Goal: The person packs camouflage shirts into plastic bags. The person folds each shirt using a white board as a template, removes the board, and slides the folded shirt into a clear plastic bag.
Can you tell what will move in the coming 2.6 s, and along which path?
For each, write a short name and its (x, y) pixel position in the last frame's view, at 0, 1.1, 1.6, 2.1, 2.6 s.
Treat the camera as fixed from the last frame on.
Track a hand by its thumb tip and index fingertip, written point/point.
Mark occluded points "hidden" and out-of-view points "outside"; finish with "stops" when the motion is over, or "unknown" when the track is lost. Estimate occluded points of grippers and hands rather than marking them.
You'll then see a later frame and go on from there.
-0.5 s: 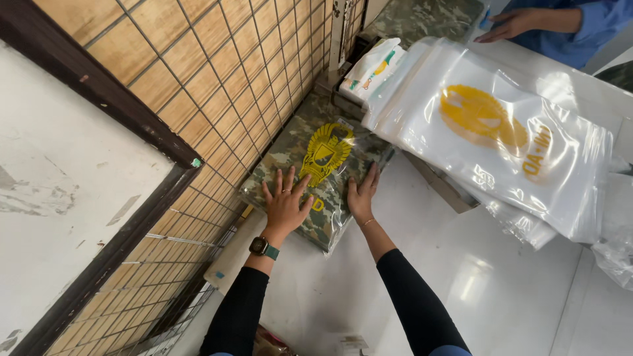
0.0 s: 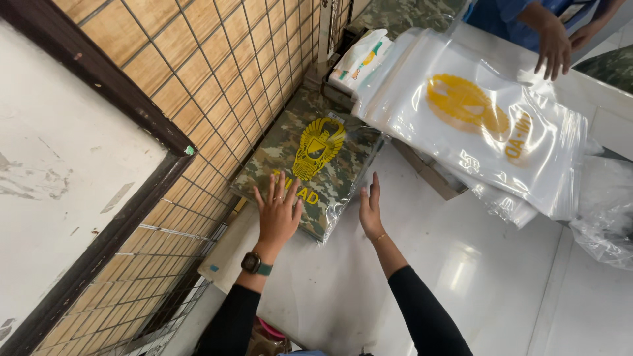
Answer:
left hand: (300, 201)/(300, 181) outside outside outside outside
right hand: (365, 189)/(376, 174) outside outside outside outside

